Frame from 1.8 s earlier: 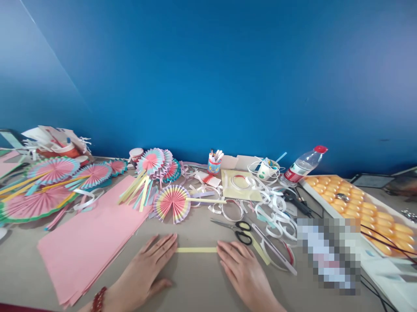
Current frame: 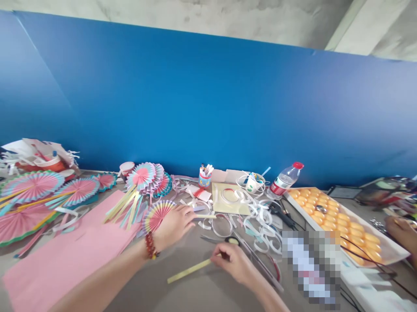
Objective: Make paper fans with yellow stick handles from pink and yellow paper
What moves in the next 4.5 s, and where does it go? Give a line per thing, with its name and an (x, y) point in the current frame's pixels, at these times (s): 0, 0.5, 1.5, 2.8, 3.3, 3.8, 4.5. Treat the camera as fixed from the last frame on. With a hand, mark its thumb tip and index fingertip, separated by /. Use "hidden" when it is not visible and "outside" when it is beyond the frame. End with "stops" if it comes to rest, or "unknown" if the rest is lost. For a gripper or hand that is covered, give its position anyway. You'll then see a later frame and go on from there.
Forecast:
yellow paper stick: (199, 216) (208, 217) (214, 233) (203, 253) (196, 246) (189, 269) (193, 271)
left hand: (192, 223)/(193, 221) (197, 216)/(200, 219) (196, 233)/(199, 232) (202, 258)/(203, 254) (192, 245)/(191, 252) (203, 249)/(201, 257) (205, 254)/(201, 261)
right hand: (214, 257)/(218, 262) (223, 226)/(224, 214) (227, 235)/(225, 230) (210, 240)/(213, 252) (215, 259)/(211, 261) (213, 245)/(210, 242) (214, 247)/(212, 239)

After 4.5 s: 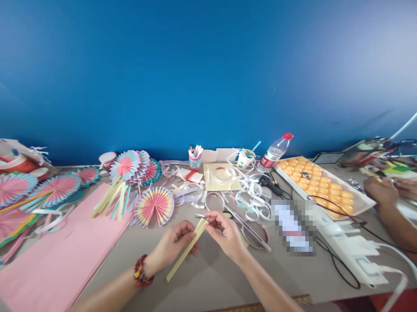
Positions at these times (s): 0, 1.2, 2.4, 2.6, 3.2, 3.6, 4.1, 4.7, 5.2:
yellow paper stick: (186, 252) (189, 259) (191, 244) (191, 244) (187, 247) stops
yellow paper stick: (185, 250) (188, 257) (192, 233) (194, 232) (186, 231) stops
thin roll of double-sided tape: (214, 202) (214, 202) (214, 202) (214, 202) (214, 202) (214, 202) (213, 202) (213, 194) (202, 192)
left hand: (197, 232)/(195, 238) (199, 235)/(201, 241) (192, 232)/(196, 233) (192, 231)/(197, 231) (193, 234)/(198, 230) (193, 234)/(198, 232) (192, 233)/(197, 232) (191, 214)/(195, 212) (191, 201)/(194, 200)
right hand: (206, 224)/(204, 217) (204, 226)/(201, 219) (252, 234)/(246, 228) (255, 235)/(249, 225) (250, 222)/(246, 218) (241, 208)/(235, 206) (217, 211)/(216, 214) (218, 198)/(217, 203) (202, 210)/(199, 211)

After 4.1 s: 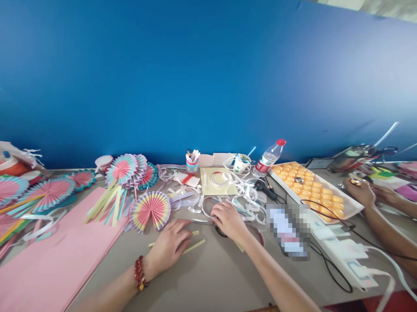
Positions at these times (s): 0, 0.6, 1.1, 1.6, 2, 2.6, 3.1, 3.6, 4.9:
thin roll of double-sided tape: (210, 206) (210, 199) (200, 196) (198, 193) (195, 195) (194, 192) (189, 193) (189, 194) (188, 199)
left hand: (189, 239)/(194, 238) (188, 218)/(192, 217) (188, 205)/(192, 204) (187, 203)/(189, 200) (185, 203)/(189, 202) (182, 201)/(185, 200) (177, 200)/(181, 203) (178, 200)/(180, 200) (176, 202)/(181, 205)
right hand: (214, 216)/(213, 218) (215, 202)/(214, 207) (199, 214)/(196, 215) (197, 213)/(194, 213) (193, 213)/(191, 214) (191, 210)/(190, 213) (189, 211)/(188, 213) (191, 205)/(191, 207) (199, 196)/(199, 205)

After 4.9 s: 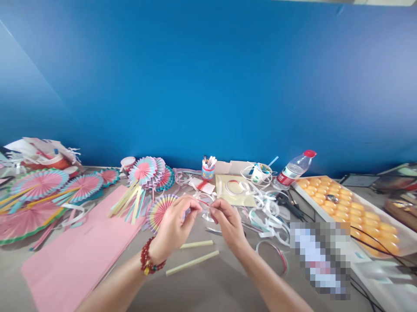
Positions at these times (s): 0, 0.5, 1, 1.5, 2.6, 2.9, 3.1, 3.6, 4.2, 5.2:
yellow paper stick: (193, 244) (193, 244) (193, 244) (203, 244) (207, 219) (206, 214) (208, 216) stops
thin roll of double-sided tape: (205, 206) (226, 216) (225, 218) (225, 218) (225, 218) (225, 218) (225, 218) (225, 218) (225, 218) hidden
left hand: (194, 208)/(198, 213) (200, 213)/(200, 213) (211, 220)/(212, 216) (202, 245)/(200, 243) (209, 219)/(208, 224) (207, 214)/(205, 218) (208, 216)/(207, 220) (207, 219)/(209, 223) (208, 221)/(210, 224) (209, 218)/(206, 224)
right hand: (216, 205)/(215, 214) (222, 223)/(219, 220) (222, 221)/(222, 223) (232, 222)/(230, 220) (225, 217)/(224, 202) (222, 213)/(223, 219) (219, 215)/(220, 220) (218, 212)/(219, 217) (217, 214)/(218, 216) (207, 219)/(211, 218)

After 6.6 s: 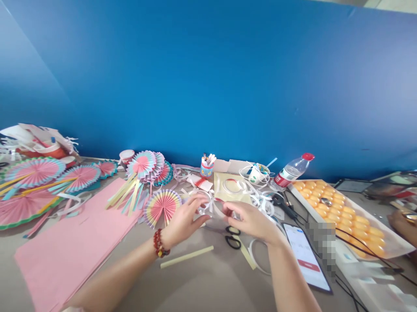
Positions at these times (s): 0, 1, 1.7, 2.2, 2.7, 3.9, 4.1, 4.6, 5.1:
thin roll of double-sided tape: (216, 206) (212, 199) (212, 199) (210, 199) (209, 199) (206, 204) (206, 203) (208, 200) (217, 208)
left hand: (208, 216)/(211, 205) (202, 209)/(205, 207) (198, 208)/(203, 205) (196, 206)/(200, 208) (198, 206)/(200, 209) (201, 207)/(198, 207) (199, 207)/(198, 208) (191, 206)/(194, 208) (200, 206)/(196, 208)
right hand: (227, 217)/(225, 218) (209, 214)/(212, 219) (206, 215)/(210, 219) (206, 215)/(208, 218) (205, 214)/(207, 217) (212, 210)/(212, 215) (214, 209)/(213, 216) (220, 198)/(217, 207) (211, 208)/(215, 211)

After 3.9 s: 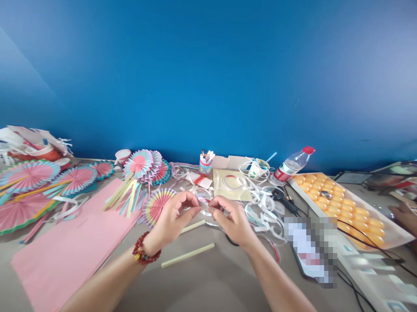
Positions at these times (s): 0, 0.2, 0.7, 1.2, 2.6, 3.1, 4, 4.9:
yellow paper stick: (188, 256) (188, 256) (188, 256) (188, 256) (210, 231) (189, 241) (205, 217) (206, 220)
thin roll of double-sided tape: (205, 203) (205, 203) (207, 198) (217, 206) (222, 206) (222, 206) hidden hidden
left hand: (199, 207)/(197, 207) (198, 206)/(196, 207) (189, 206)/(192, 208) (199, 205)/(194, 208) (207, 232)/(207, 233) (210, 217)/(206, 220) (205, 217)/(207, 219) (205, 222)/(207, 225)
right hand: (212, 209)/(212, 214) (213, 208)/(213, 215) (219, 196)/(217, 205) (211, 207)/(214, 209) (232, 200)/(231, 198) (215, 212)/(210, 198) (219, 218)/(222, 220) (219, 217)/(220, 219)

